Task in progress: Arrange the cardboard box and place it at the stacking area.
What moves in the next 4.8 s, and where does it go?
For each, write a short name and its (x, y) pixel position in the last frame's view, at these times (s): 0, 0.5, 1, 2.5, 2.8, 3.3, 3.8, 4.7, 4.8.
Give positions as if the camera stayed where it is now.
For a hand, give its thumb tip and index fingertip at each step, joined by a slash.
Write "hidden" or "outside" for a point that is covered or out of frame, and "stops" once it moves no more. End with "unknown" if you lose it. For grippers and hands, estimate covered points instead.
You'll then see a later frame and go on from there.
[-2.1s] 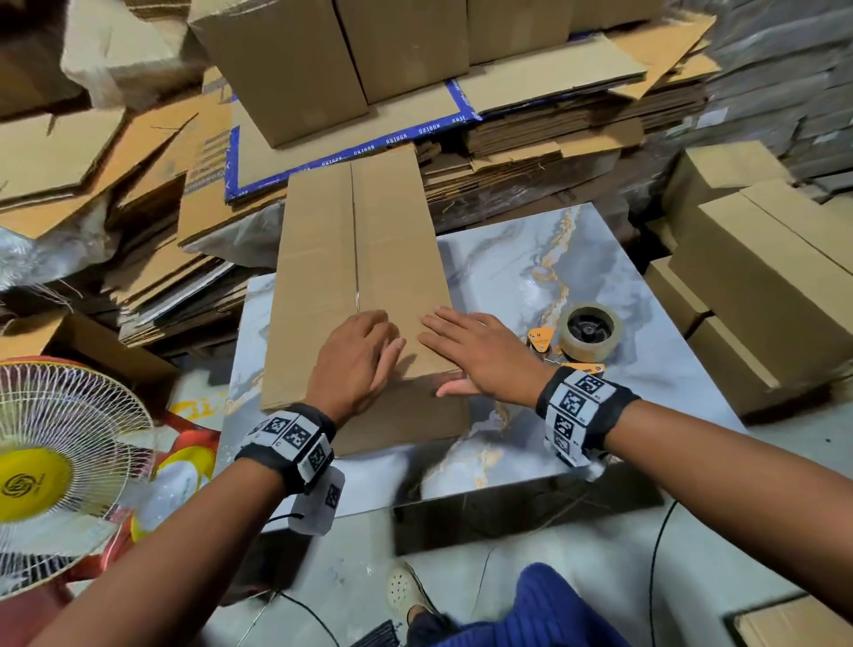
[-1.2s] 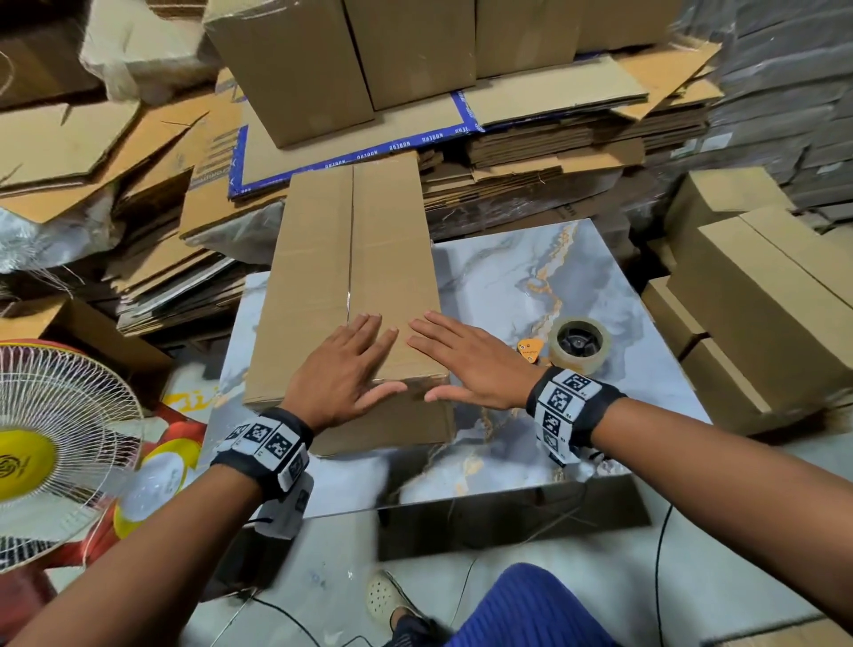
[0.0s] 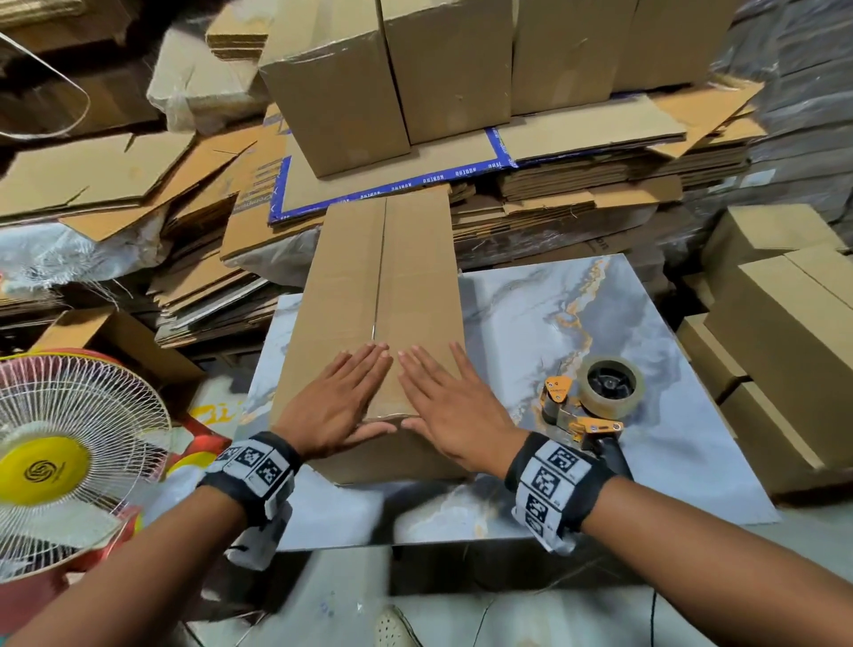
long brown cardboard box: (377, 320) (378, 318) (379, 320) (455, 197) outside outside outside outside outside
left hand: (395, 423)/(386, 357) (399, 425)/(387, 356) (401, 424)/(367, 359) (376, 367)/(362, 332) (594, 181)/(555, 148) outside outside outside outside
right hand: (402, 417)/(403, 371) (433, 414)/(429, 379) (407, 410)/(402, 373) (568, 341)/(566, 320) outside/(836, 142) outside outside outside outside

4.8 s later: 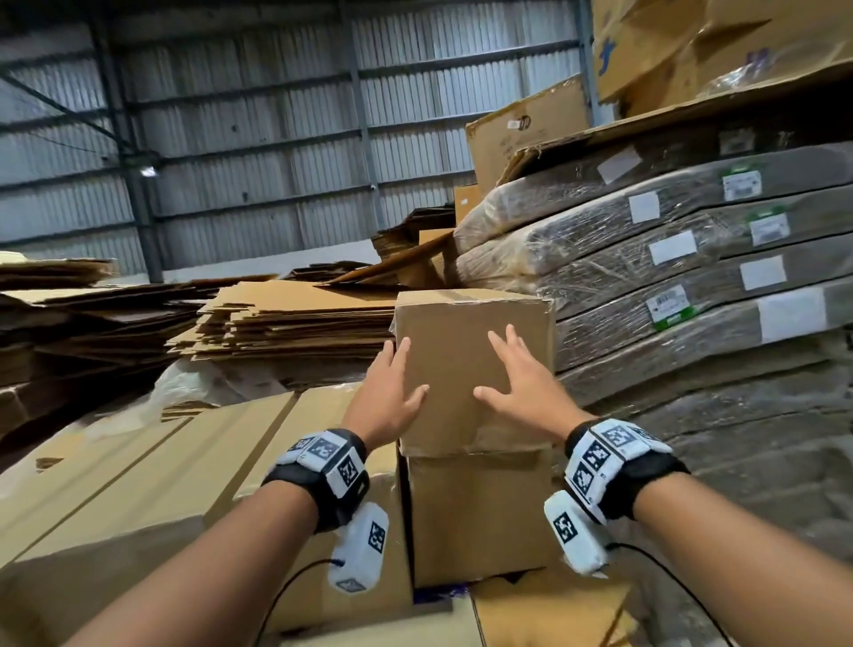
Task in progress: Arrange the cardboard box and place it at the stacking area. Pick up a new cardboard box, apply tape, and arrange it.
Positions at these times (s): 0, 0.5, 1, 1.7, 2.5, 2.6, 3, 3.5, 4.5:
left hand: (426, 383)/(402, 335) outside unknown
right hand: (474, 390)/(490, 330) outside unknown

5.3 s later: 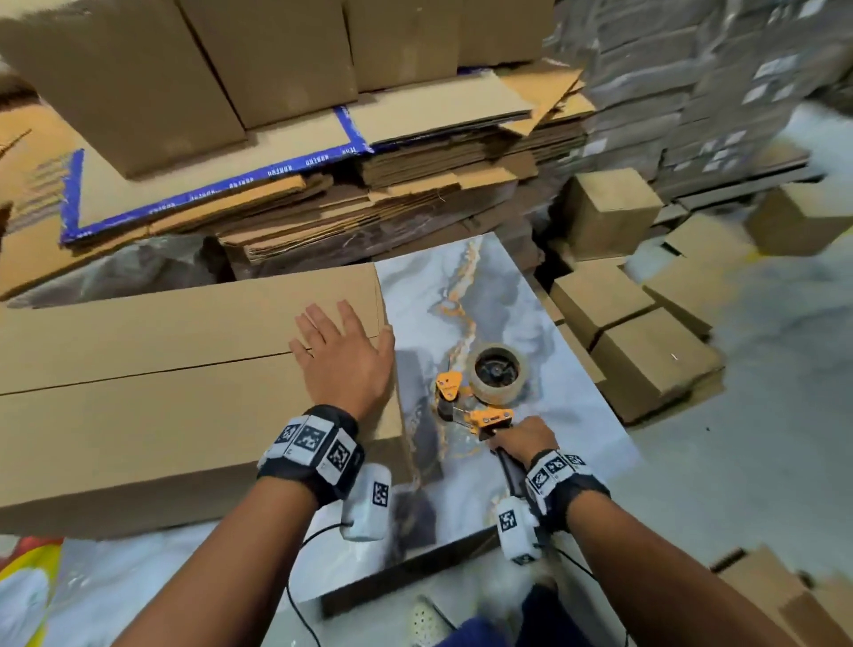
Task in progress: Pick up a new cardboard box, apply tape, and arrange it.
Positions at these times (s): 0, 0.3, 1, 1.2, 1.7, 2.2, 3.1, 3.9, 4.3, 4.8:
long brown cardboard box: (193, 394) (196, 393) (313, 378) (322, 379) (338, 381) (348, 366) (348, 366) (348, 365) (338, 373) (330, 369)
orange tape dispenser with tape roll: (484, 398) (486, 396) (543, 228) (484, 204) (267, 252) (144, 285) (137, 307) (173, 335) (175, 331) (162, 321)
left hand: (383, 325)/(338, 300) (400, 332)/(345, 298) (480, 283)/(458, 276) (395, 293)/(370, 278) (195, 373)/(154, 363) (57, 356)/(94, 344) (61, 391)/(48, 380) (111, 399)/(112, 390) (82, 408)/(107, 393) (105, 393)/(103, 360)
right hand: (489, 446)/(510, 445) (478, 442)/(479, 450) (547, 282)/(552, 285) (523, 262)/(529, 263) (315, 295)/(339, 290) (164, 339)/(209, 333) (148, 354)/(186, 348) (188, 366)/(213, 355) (189, 365)/(216, 353) (185, 353)/(208, 340)

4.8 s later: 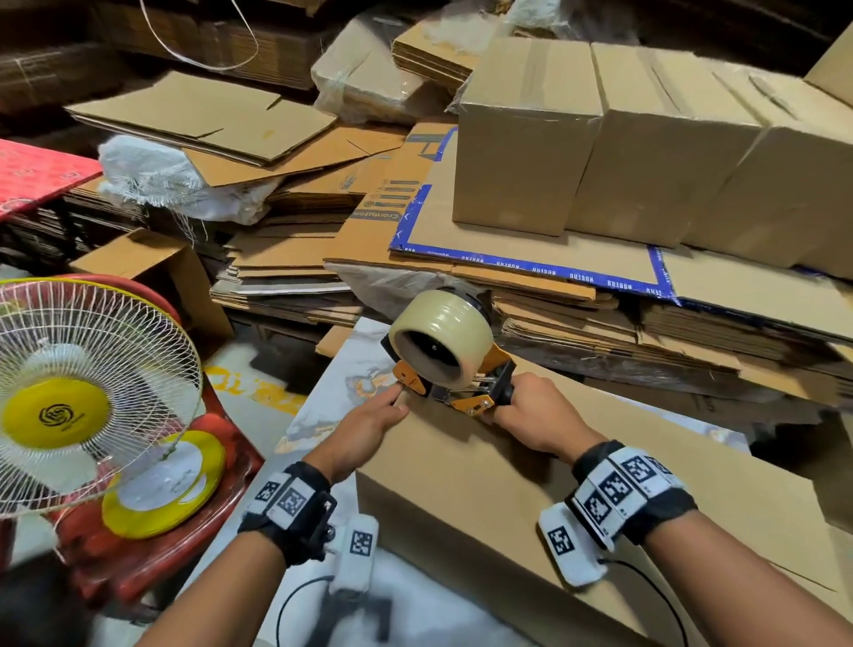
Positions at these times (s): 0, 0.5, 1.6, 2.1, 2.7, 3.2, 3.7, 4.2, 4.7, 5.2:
long brown cardboard box: (573, 500) (573, 498) (559, 490) (553, 480) (540, 476) (537, 477) (542, 483) (541, 458) (529, 455) (522, 429)
orange tape dispenser with tape roll: (448, 358) (504, 391) (511, 365) (577, 413) (649, 450) (690, 470) (784, 526) (754, 482) (830, 518) (784, 489)
left hand: (405, 404)/(422, 379) (421, 411)/(419, 362) (471, 414)/(473, 364) (484, 425)/(470, 358) (539, 466)/(523, 392) (626, 520)/(586, 461) (723, 593)/(653, 490) (653, 512)/(619, 433) (801, 605)/(724, 513) (703, 558)/(663, 493)
right hand: (477, 411)/(495, 408) (535, 439)/(556, 443) (544, 420)/(560, 419) (612, 466)/(630, 468) (679, 507)/(712, 513) (718, 523)/(750, 528) (813, 601)/(850, 609) (765, 538)/(792, 547) outside (789, 556)/(833, 571)

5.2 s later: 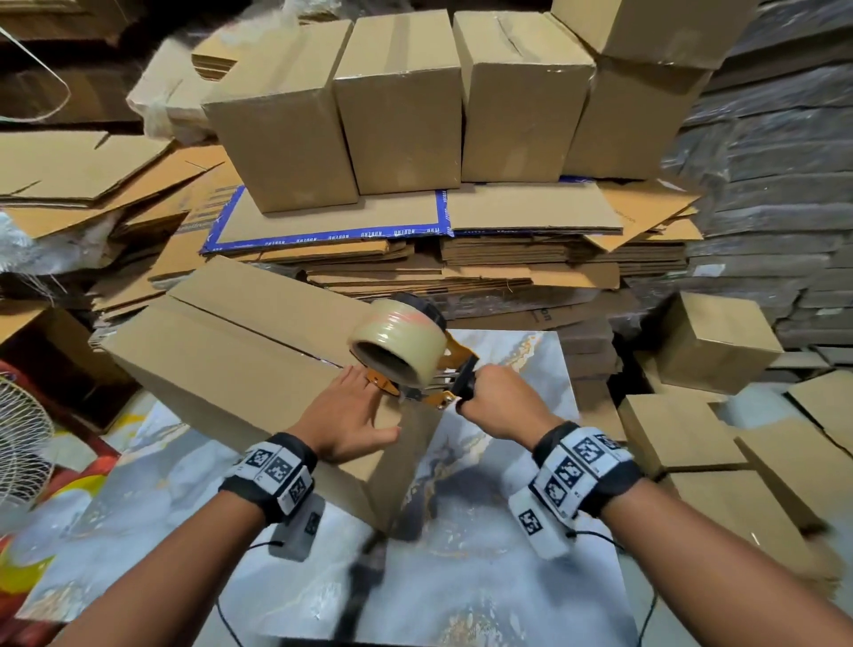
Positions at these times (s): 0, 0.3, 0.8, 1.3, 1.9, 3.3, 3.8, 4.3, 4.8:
long brown cardboard box: (277, 374) (264, 371) (264, 365) (257, 372) (277, 363) (253, 369) (247, 371) (250, 371) (259, 370)
orange tape dispenser with tape roll: (409, 354) (414, 359) (450, 408) (491, 417) (502, 433) stops
left hand: (400, 428)/(396, 390) (383, 421)/(385, 364) (379, 421)/(376, 353) (385, 417)/(366, 354) (385, 401)/(370, 357) (365, 403)/(376, 361) stops
right hand: (465, 406)/(479, 406) (468, 412)/(482, 413) (507, 451)/(517, 453) (488, 479)/(498, 479) (496, 457)/(506, 483) (402, 366)/(412, 360) (404, 364)/(412, 366) (406, 377)/(418, 379) (404, 393)/(407, 376)

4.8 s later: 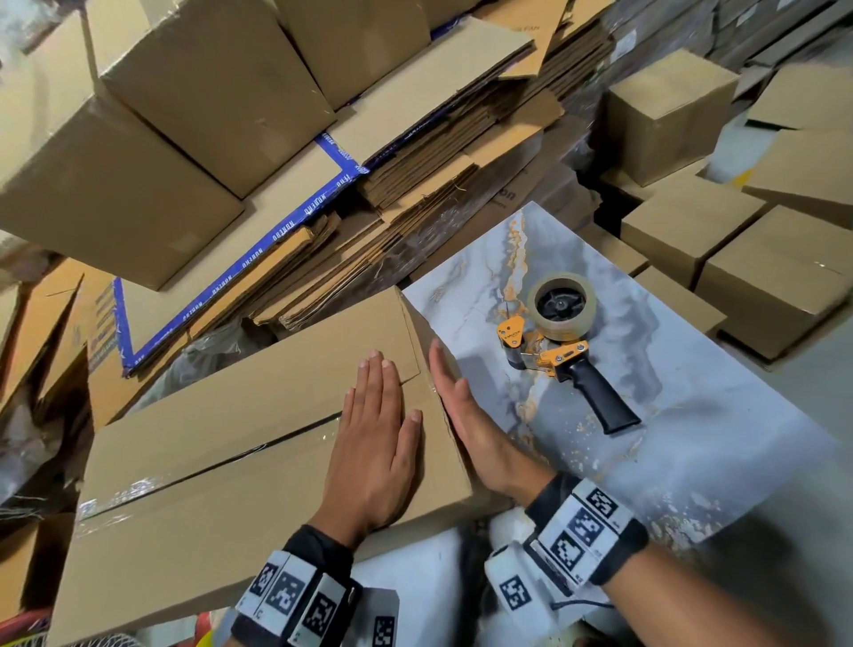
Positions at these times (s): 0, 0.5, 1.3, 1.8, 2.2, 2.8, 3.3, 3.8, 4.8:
long brown cardboard box: (269, 467) (267, 449) (270, 468) (255, 493) (239, 500) (244, 504) (253, 506) (264, 492) (235, 505)
left hand: (413, 412)/(389, 358) (414, 411)/(388, 359) (436, 389)/(377, 364) (417, 408)/(363, 370) (328, 471)/(313, 407) (275, 497)/(271, 434) (221, 519)/(208, 465) (155, 534)/(133, 491) (289, 465)/(252, 426)
right hand: (447, 371)/(433, 349) (453, 353)/(422, 350) (419, 344)/(403, 316) (414, 354)/(402, 320) (412, 394)/(385, 356) (301, 462)/(320, 406) (249, 499)/(264, 439) (222, 512)/(240, 452) (344, 404)/(417, 325)

